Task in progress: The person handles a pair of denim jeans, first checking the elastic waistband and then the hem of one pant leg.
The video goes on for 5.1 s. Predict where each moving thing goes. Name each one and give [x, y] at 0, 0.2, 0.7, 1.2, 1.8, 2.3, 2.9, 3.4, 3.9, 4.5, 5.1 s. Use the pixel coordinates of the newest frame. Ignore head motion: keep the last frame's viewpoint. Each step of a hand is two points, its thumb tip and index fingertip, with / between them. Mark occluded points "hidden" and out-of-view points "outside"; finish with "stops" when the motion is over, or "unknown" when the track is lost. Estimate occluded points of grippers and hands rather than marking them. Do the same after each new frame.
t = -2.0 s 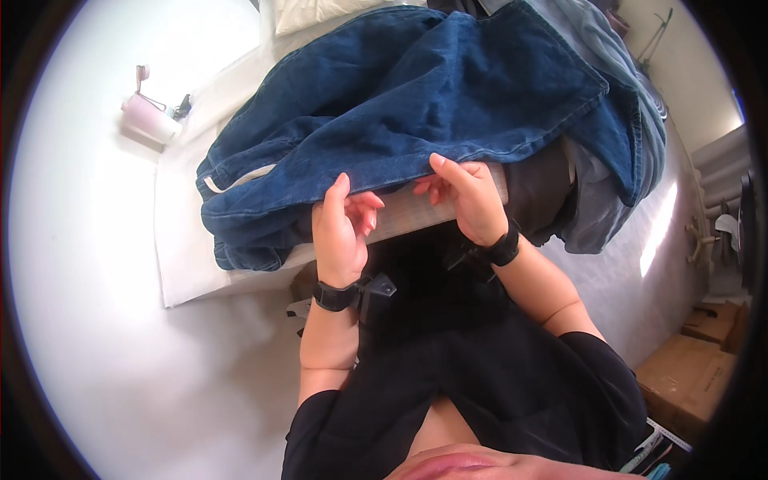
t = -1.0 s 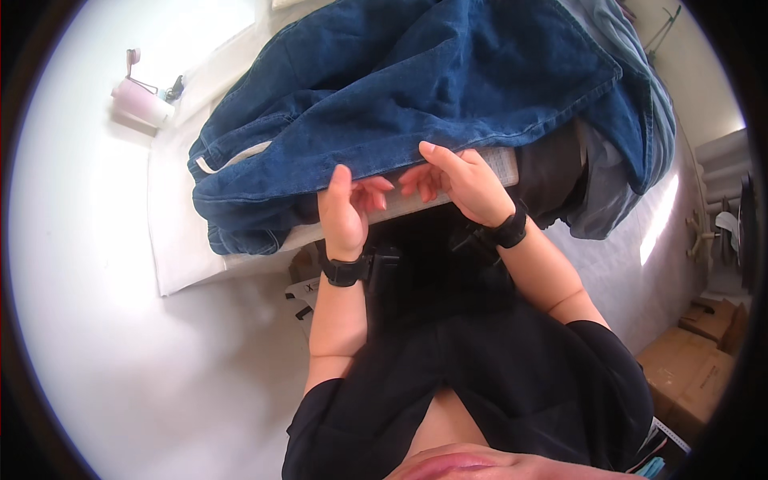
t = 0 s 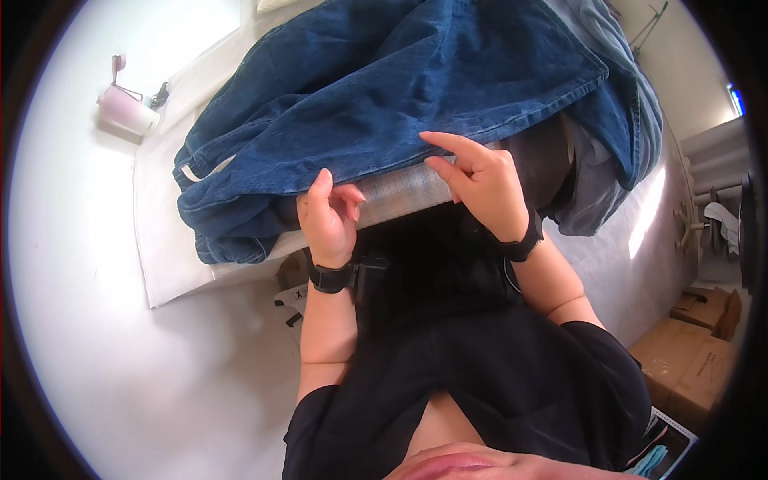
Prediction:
left hand: [319, 169]/[353, 195] [322, 170]/[354, 195] [372, 160]/[403, 188] [370, 163]/[397, 185] [393, 165]/[400, 171] [394, 169]/[398, 183] [383, 161]/[404, 193] [364, 163]/[393, 193] [315, 175]/[350, 205] [396, 174]/[415, 196] [373, 165]/[388, 177]
right hand: [436, 159]/[432, 137] [433, 158]/[431, 139] [438, 155]/[440, 142] [416, 169]/[413, 155] [422, 174]/[426, 164] [410, 165]/[409, 160] [415, 177]/[409, 168] [437, 161]/[438, 147] [414, 175]/[418, 167] [421, 173]/[425, 169] [429, 179]/[434, 155]

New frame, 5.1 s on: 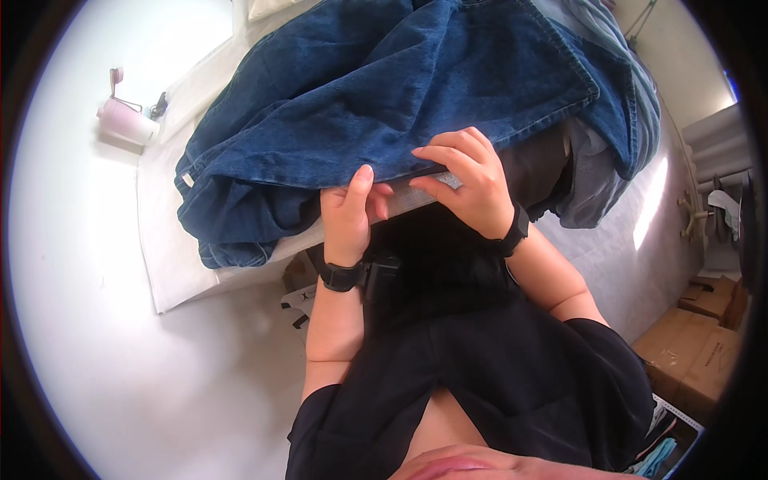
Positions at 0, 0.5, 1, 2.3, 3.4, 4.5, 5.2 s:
left hand: [368, 165]/[384, 177] [354, 168]/[375, 189] [356, 165]/[372, 197] [374, 170]/[391, 190] [390, 190]/[396, 192] [359, 182]/[359, 168] [399, 189]/[396, 164]
right hand: [423, 177]/[427, 153] [436, 167]/[430, 143] [443, 157]/[441, 151] [424, 163]/[421, 146] stops

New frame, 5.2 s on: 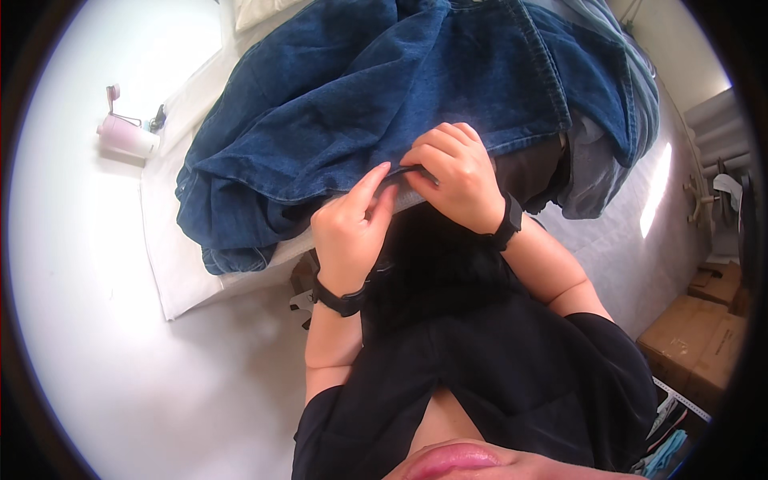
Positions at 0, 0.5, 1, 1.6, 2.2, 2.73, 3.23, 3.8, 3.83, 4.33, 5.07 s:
dark blue denim jeans: [378, 90] [378, 90] [379, 90] [375, 92] [380, 90] [377, 94] [378, 98] [384, 97] [385, 98] [390, 99] [394, 96]
left hand: [392, 189]/[387, 164] [379, 179]/[378, 169] [375, 179]/[374, 170] [401, 188]/[394, 159] [395, 177]/[393, 169] [359, 205]/[355, 190] [399, 198]/[401, 178] [394, 192]/[397, 181] [395, 193]/[398, 181] [391, 193]/[392, 183] [406, 186]/[405, 178]
right hand: [416, 167]/[419, 161] [421, 172]/[419, 156] [431, 163]/[425, 147] [437, 160]/[433, 152] [439, 165]/[435, 154] [429, 182]/[426, 174] [440, 183]/[438, 175] [425, 193]/[423, 180] [426, 192]/[424, 180] [450, 184]/[448, 174] [448, 187]/[450, 176]

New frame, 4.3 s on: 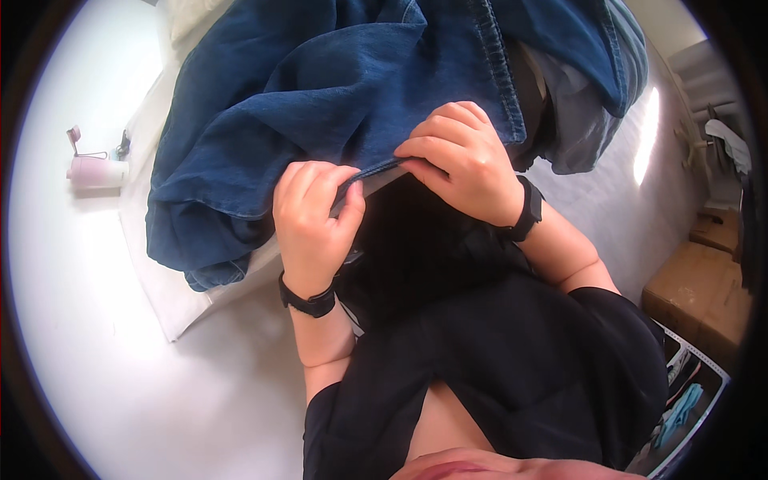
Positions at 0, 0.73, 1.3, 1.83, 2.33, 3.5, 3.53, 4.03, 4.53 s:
left hand: [355, 180]/[353, 170] [369, 170]/[366, 163] [360, 172]/[350, 155] [385, 164]/[386, 149] [374, 160]/[377, 149] [384, 164]/[386, 151] [383, 164]/[385, 151] [390, 167]/[394, 151] [376, 160]/[380, 148]
right hand: [419, 159]/[414, 149] [418, 163]/[416, 152] [422, 156]/[422, 146] [424, 157]/[421, 147] [430, 157]/[422, 139] [429, 159]/[418, 145] [428, 160]/[420, 146] [426, 162]/[425, 152] [440, 156]/[439, 143]

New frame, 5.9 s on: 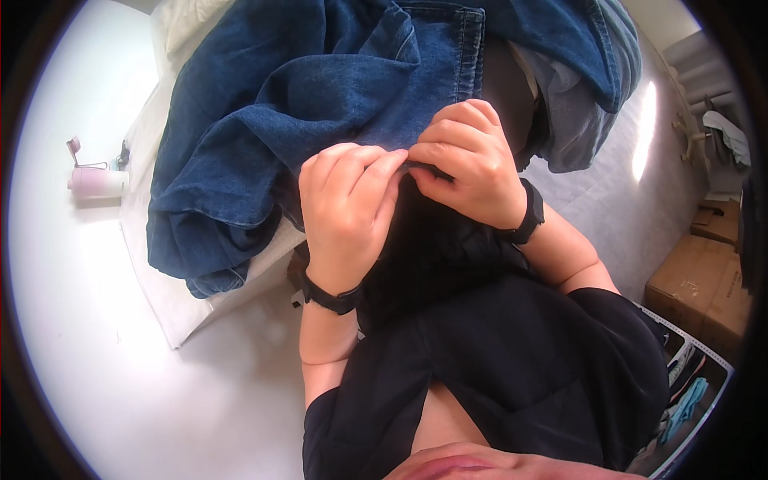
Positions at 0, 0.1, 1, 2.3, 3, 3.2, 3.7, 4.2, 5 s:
dark blue denim jeans: [329, 86] [331, 86] [334, 84] [334, 88] [334, 86] [332, 87] [314, 109] [298, 103] [278, 139]
left hand: [397, 170]/[401, 149] [397, 169]/[399, 151] [407, 165]/[407, 150] [411, 168]/[413, 156] [426, 172]/[421, 160] [441, 177]/[434, 167] [281, 215]/[269, 201] [217, 242]/[171, 216] [128, 291]/[111, 278]
right hand: [425, 162]/[423, 152] [426, 163]/[424, 153] [435, 165]/[436, 148] [453, 170]/[454, 140] [459, 159]/[469, 143] [509, 103]/[510, 96] [499, 77]/[500, 56] [489, 75]/[487, 67] [442, 88]/[438, 77]

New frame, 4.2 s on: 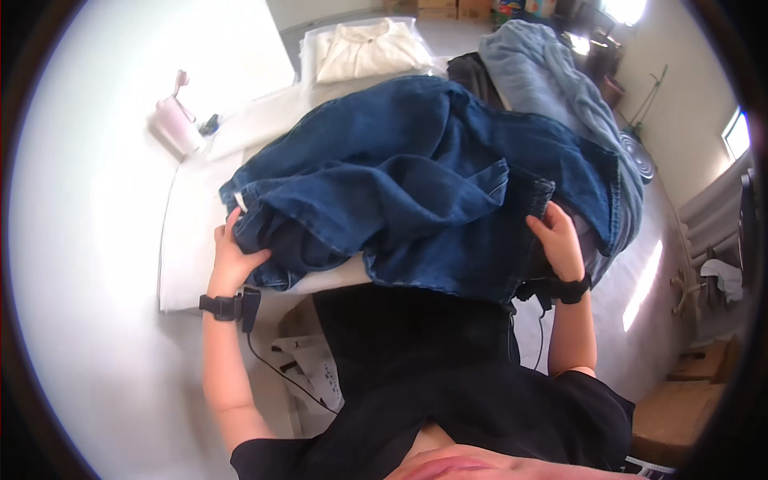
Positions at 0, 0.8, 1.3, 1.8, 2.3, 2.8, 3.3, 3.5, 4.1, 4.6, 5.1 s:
dark blue denim jeans: [402, 182] [375, 199] [399, 192] [410, 188] [399, 197] [384, 200] [377, 198] [380, 198] [383, 199] [382, 197] [392, 199]
left hand: [269, 248]/[243, 202] [156, 227]/[149, 205] [463, 256]/[465, 215] [427, 222]/[429, 215] [404, 218]/[409, 218] [407, 225]/[412, 229] [408, 223]/[413, 228] [409, 223]/[413, 229] [403, 222]/[410, 224] [403, 222]/[411, 224] [418, 249]/[409, 228]
right hand: [532, 215]/[532, 209] [500, 215]/[499, 207] [495, 249]/[492, 235] [477, 241]/[474, 236] [460, 207]/[461, 215] [458, 224]/[456, 221] [468, 209]/[460, 214] [470, 212]/[460, 217] [470, 216]/[472, 211] [454, 228]/[451, 211] [503, 239]/[504, 219]

